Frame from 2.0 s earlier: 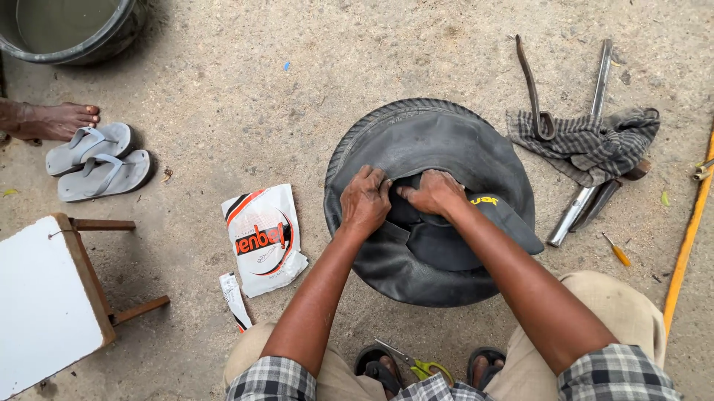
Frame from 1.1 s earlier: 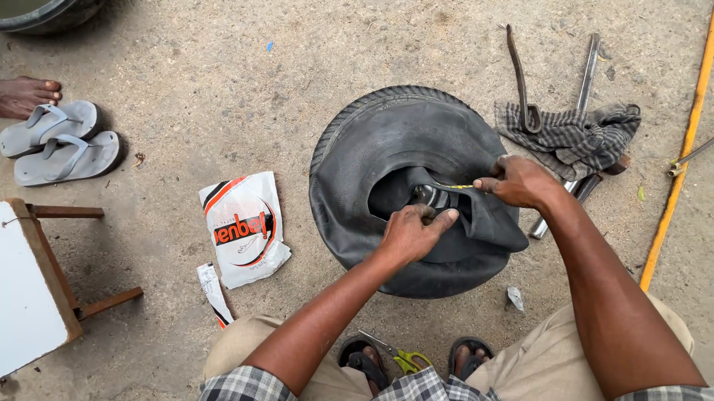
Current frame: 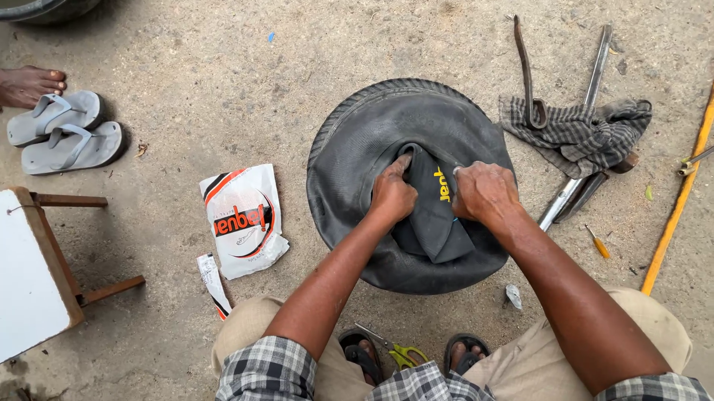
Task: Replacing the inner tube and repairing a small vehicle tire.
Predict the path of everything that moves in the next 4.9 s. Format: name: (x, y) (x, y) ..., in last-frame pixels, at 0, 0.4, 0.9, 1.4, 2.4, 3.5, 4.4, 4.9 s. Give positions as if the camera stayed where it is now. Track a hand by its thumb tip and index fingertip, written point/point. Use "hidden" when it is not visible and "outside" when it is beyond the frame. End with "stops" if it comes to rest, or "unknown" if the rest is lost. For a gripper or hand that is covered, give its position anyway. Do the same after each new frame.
black rubber inner tube: (411, 194) (402, 195) (401, 195) (395, 199) (405, 195) (420, 201) (419, 198) (425, 200)
left hand: (404, 189)/(407, 156) (410, 175)/(398, 147) (424, 219)/(402, 149) (413, 165)/(405, 157) (414, 209)/(415, 197) (394, 175)/(383, 140) (393, 156)/(388, 141) (398, 138)/(395, 141)
right hand: (465, 193)/(465, 182) (470, 201)/(457, 183) (462, 201)/(451, 183) (460, 215)/(446, 200) (444, 187)/(443, 175) (400, 205)/(412, 188) (388, 215)/(397, 184) (391, 188)/(391, 202)

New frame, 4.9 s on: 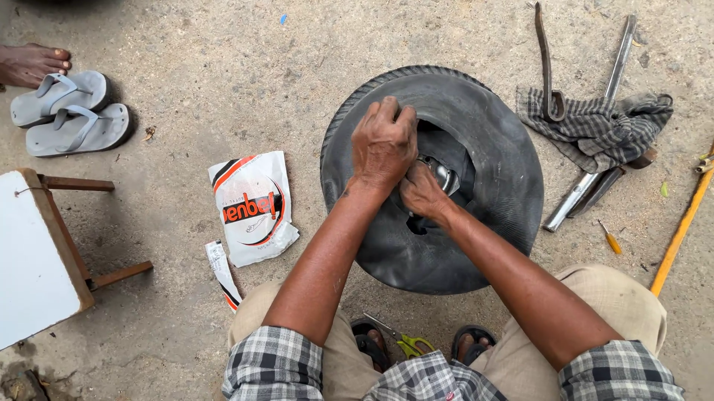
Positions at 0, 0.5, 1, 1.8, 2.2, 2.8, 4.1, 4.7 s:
left hand: (409, 118)/(406, 121) (406, 134)/(404, 132) (404, 124)/(407, 122) (402, 134)/(398, 116) (396, 133)/(399, 116) (403, 134)/(409, 123) (408, 157)/(410, 126) (464, 186)/(453, 177)
right hand: (398, 172)/(397, 187) (414, 224)/(419, 208) (409, 223)/(411, 216) (411, 249)/(417, 210) (422, 150)/(412, 149) (434, 114)/(429, 113) (456, 146)/(451, 142) (516, 163)/(542, 151)

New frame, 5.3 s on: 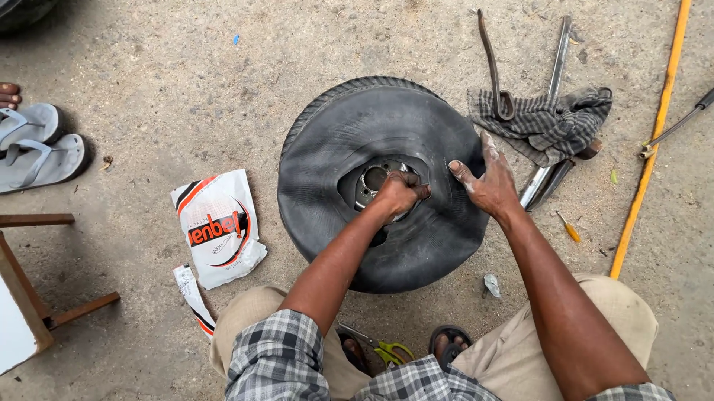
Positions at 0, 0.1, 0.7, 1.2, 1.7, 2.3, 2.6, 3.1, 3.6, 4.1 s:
black rubber inner tube: (383, 190) (382, 192) (390, 187) (392, 186) (390, 190) (396, 193) (399, 204) (406, 211) (403, 192) (409, 193)
left hand: (429, 192)/(424, 196) (431, 192)/(423, 200) (381, 199)/(395, 187) (374, 225)/(385, 216) (382, 241)/(377, 228) (386, 222)/(387, 219) (386, 235)/(388, 228) (377, 174)/(365, 120) (335, 170)/(336, 152) (341, 185)/(338, 169)
right hand: (451, 168)/(488, 134) (444, 168)/(480, 132) (398, 249)/(398, 200) (418, 255)/(413, 227) (422, 251)/(411, 228) (411, 237)/(410, 227) (406, 233)/(409, 232) (395, 244)/(404, 245) (377, 232)/(376, 219) (347, 184)/(342, 187)

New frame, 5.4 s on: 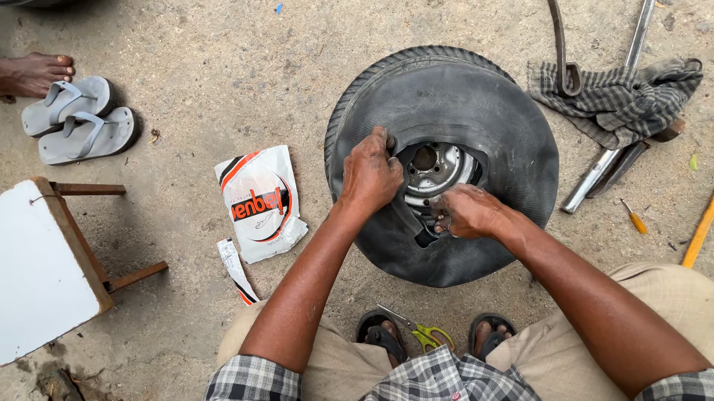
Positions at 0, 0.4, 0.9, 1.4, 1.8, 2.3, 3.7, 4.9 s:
black rubber inner tube: (444, 175) (440, 175) (442, 178) (444, 177) (450, 178) (445, 177) (450, 175) (441, 152)
left hand: (390, 159)/(387, 143) (386, 156)/(388, 144) (403, 159)/(384, 140) (407, 173)/(392, 137) (399, 164)/(405, 141) (399, 178)/(402, 142) (372, 170)/(368, 163) (337, 142)/(334, 121)
right hand: (441, 231)/(440, 219) (425, 230)/(428, 222) (428, 194)/(438, 163) (417, 140)/(415, 129) (428, 137)/(429, 124) (431, 166)/(430, 159) (540, 194)/(533, 182) (561, 122)/(573, 99)

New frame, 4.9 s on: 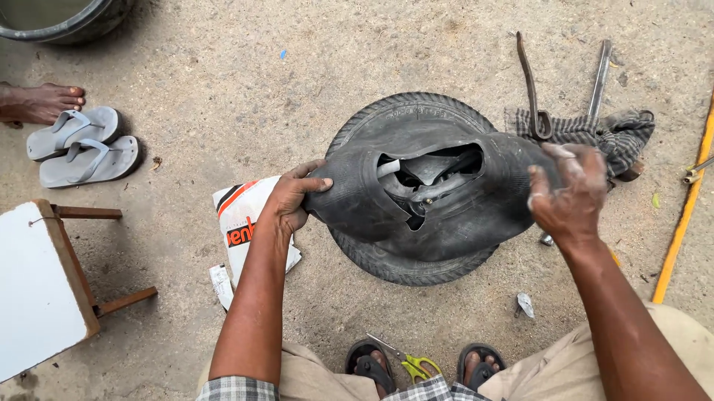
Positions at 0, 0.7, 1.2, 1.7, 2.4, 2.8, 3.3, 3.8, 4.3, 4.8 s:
black rubber inner tube: (426, 194) (428, 195) (432, 190) (427, 196) (433, 214) (424, 228) (424, 221) (422, 220) (421, 192) (290, 176)
left hand: (329, 183)/(327, 164) (406, 194)/(409, 186) (414, 197)/(417, 184) (412, 193)/(412, 171) (407, 209)/(407, 203) (400, 250)/(404, 244) (436, 220)/(436, 207) (412, 181)/(411, 179) (402, 142)/(398, 140) (247, 128)/(248, 125)
right hand: (533, 170)/(541, 150) (448, 218)/(453, 210) (448, 204)/(445, 197) (445, 210)/(432, 187) (453, 242)/(453, 218) (454, 250)/(449, 242) (443, 239)/(441, 237) (445, 238)/(438, 244) (443, 238)/(438, 243) (337, 249)/(325, 243)

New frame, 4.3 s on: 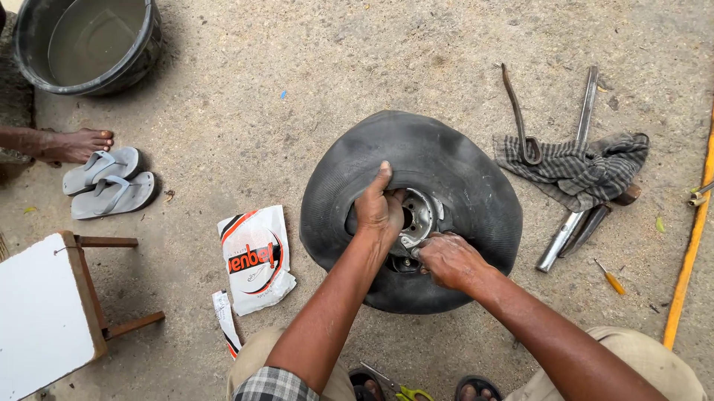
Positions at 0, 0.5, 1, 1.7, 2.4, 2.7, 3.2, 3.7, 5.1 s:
black rubber inner tube: (411, 212) (284, 199) (215, 221) (226, 221) stops
small tire on silver rim: (406, 214) (406, 214) (406, 214) (421, 210) (417, 187) (411, 192) (416, 191) (412, 192) (367, 208)
left hand: (386, 165)/(386, 162) (242, 157)/(246, 154) (155, 196)/(174, 185) (365, 198)/(327, 183) (369, 200)/(311, 182) (363, 206)/(309, 194) (368, 204)/(313, 192) (362, 204)/(312, 191) (307, 175)/(333, 177)
right hand: (434, 257)/(430, 262) (327, 267)/(317, 261) (259, 237)/(249, 232) (492, 222)/(546, 210) (473, 196)/(535, 186) (468, 200)/(525, 173) (472, 199)/(526, 177) (473, 210)/(506, 184) (406, 203)/(402, 176)

